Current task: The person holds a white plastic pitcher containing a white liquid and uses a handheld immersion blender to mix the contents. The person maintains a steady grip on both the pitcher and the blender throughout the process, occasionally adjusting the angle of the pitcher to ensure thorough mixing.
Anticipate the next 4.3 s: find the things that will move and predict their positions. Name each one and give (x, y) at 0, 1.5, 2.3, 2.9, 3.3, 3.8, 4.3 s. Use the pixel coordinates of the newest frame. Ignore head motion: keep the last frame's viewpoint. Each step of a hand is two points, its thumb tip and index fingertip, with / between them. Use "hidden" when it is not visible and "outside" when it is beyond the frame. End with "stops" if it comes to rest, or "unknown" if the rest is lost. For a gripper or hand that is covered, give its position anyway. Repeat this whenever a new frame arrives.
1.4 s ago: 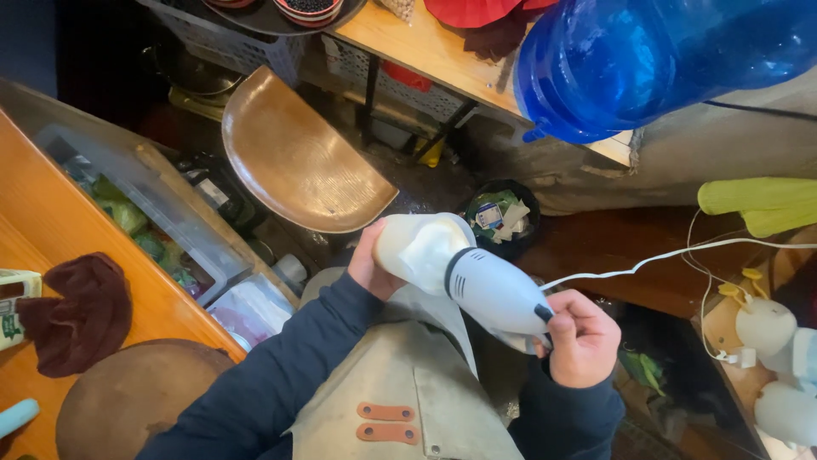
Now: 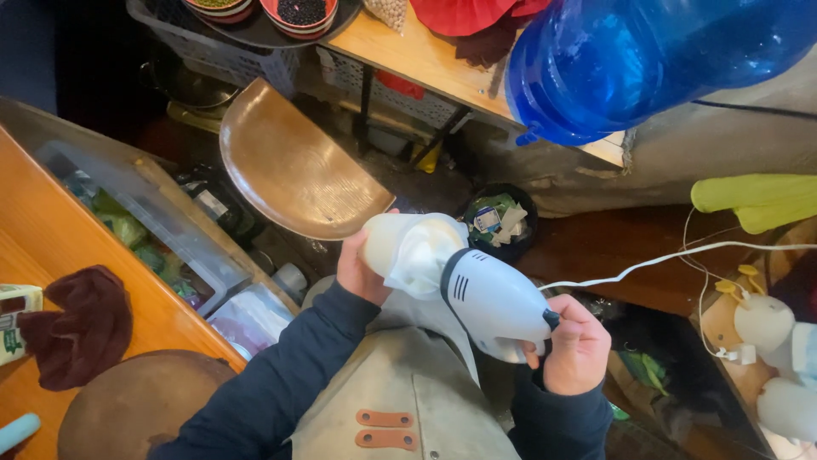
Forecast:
white plastic pitcher: (411, 253) (437, 315) (432, 281) (428, 274) stops
white electric hand mixer: (494, 299) (549, 325) (554, 306) (553, 307) (549, 308) (544, 310) (539, 312)
left hand: (367, 228)/(398, 213) (422, 252)/(444, 310) (388, 232)/(420, 268) (379, 228)/(406, 257) stops
right hand: (572, 324)/(533, 328) (670, 297)/(592, 309) (664, 286)/(600, 308) (658, 290)/(591, 305) (649, 289)/(588, 307) (643, 290)/(583, 314) (639, 289)/(578, 306)

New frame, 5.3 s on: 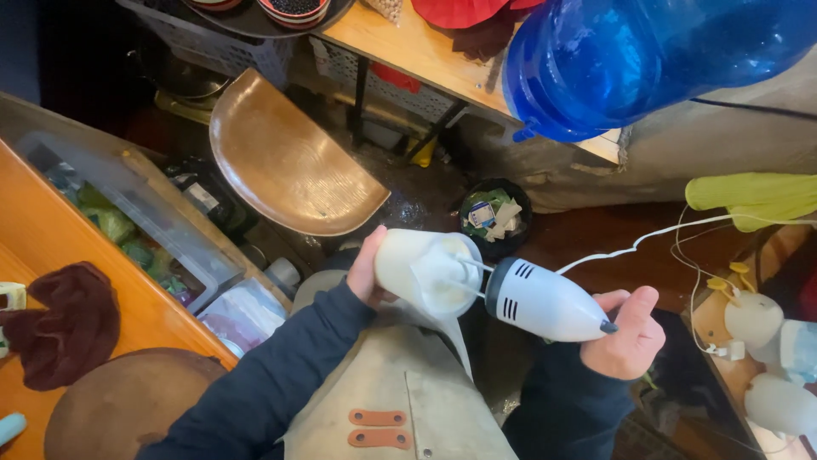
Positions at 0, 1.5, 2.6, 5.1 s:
left hand: (379, 224)/(403, 258) (385, 230)/(405, 253) (370, 238)/(404, 218) unknown
right hand: (652, 292)/(584, 307) (637, 283)/(576, 309) (640, 295)/(574, 314) unknown

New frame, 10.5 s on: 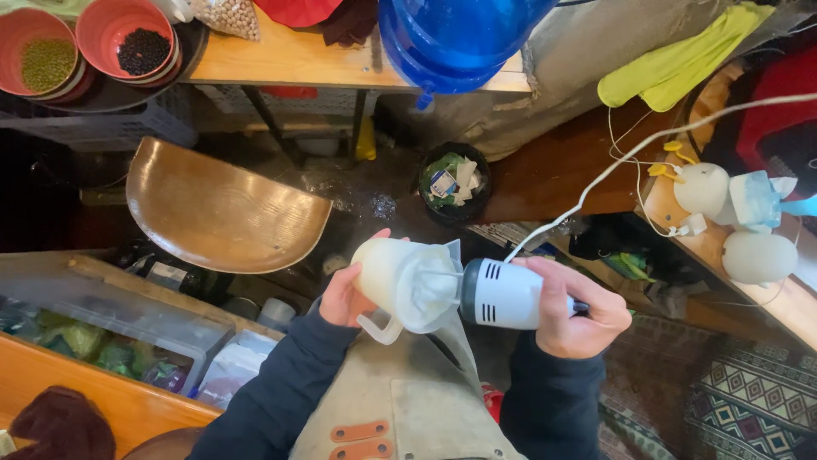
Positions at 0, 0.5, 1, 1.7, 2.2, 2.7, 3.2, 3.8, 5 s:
left hand: (359, 265)/(389, 229) (355, 265)/(381, 226) (359, 267)/(386, 227) (360, 264)/(389, 227) (354, 261)/(381, 225) (354, 263)/(380, 222) (360, 266)/(388, 228) (352, 268)/(376, 224) (374, 257)/(393, 269)

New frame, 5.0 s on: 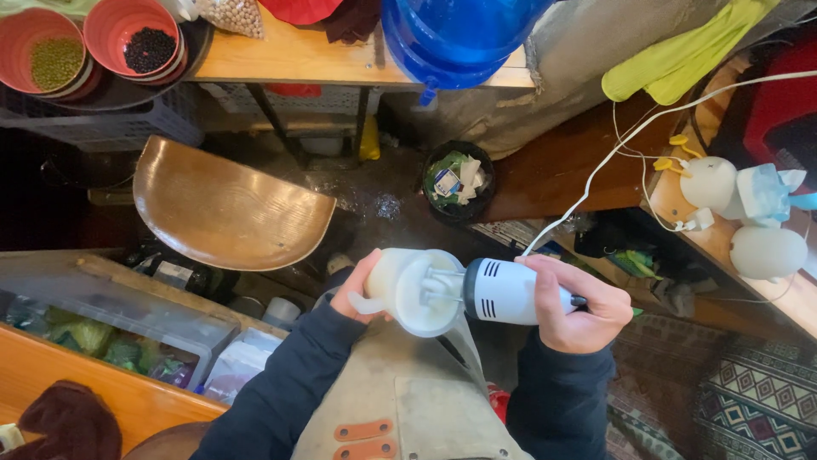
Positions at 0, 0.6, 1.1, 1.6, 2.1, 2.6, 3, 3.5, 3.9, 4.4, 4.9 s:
white plastic pitcher: (416, 290) (415, 293) (412, 278) (406, 269) (410, 273) (406, 271) (407, 271) (408, 268) (411, 271) (411, 275) (417, 292)
white electric hand mixer: (514, 293) (496, 300) (525, 285) (533, 288) (521, 286) (521, 287) (521, 286) (510, 292) (510, 295) (516, 296) (518, 300)
left hand: (378, 254)/(397, 267) (389, 256)/(402, 282) (371, 246)/(395, 234) (355, 263)/(369, 222) (356, 275)/(368, 228) (357, 278)/(367, 229) (360, 275)/(372, 229) (362, 269)/(377, 226) (362, 267)/(380, 229) (366, 249)/(388, 232) (384, 249)/(406, 270)
right hand: (540, 269)/(526, 268) (511, 277)/(504, 272) (559, 260)/(540, 263) (571, 262)/(550, 263) (557, 260)/(538, 259) (557, 265)/(540, 263) (554, 265)/(539, 264) (535, 267)/(525, 264) (535, 272)/(525, 269) (544, 272)/(528, 267) (544, 274)/(530, 271)

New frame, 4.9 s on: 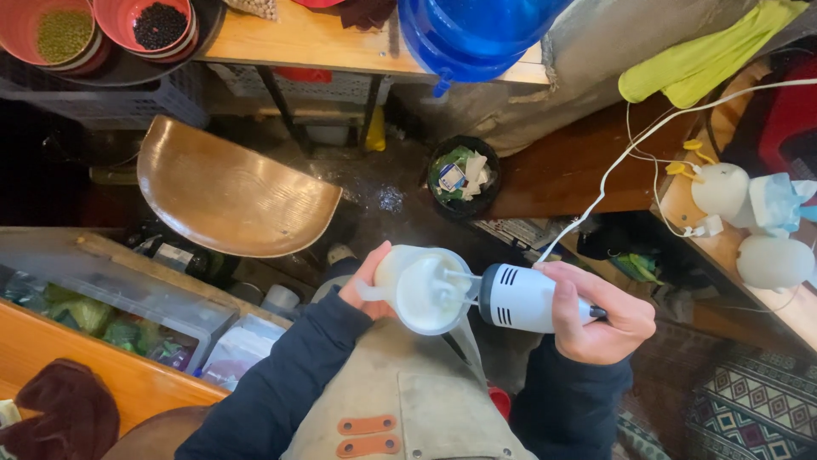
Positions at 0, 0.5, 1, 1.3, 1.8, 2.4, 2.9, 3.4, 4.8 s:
white plastic pitcher: (423, 287) (428, 296) (425, 283) (423, 277) (412, 281) (398, 261) (399, 264) (401, 269) (404, 274)
white electric hand mixer: (530, 300) (522, 306) (518, 300) (540, 289) (520, 295) (508, 279) (504, 286) (508, 284) (512, 287)
left hand: (391, 242)/(413, 265) (397, 251)/(415, 277) (399, 243)/(410, 249) (377, 261)/(399, 230) (362, 258)/(378, 224) (344, 246)/(375, 220) (347, 240)/(373, 218) (351, 243)/(376, 221) (356, 244)/(383, 225)
right hand: (558, 276)/(544, 272) (549, 284)/(533, 277) (547, 279)/(533, 272) (578, 263)/(557, 262) (553, 267)/(538, 269) (542, 259)/(530, 252) (537, 257)/(528, 252) (534, 261)/(527, 256) (545, 265)/(536, 260)

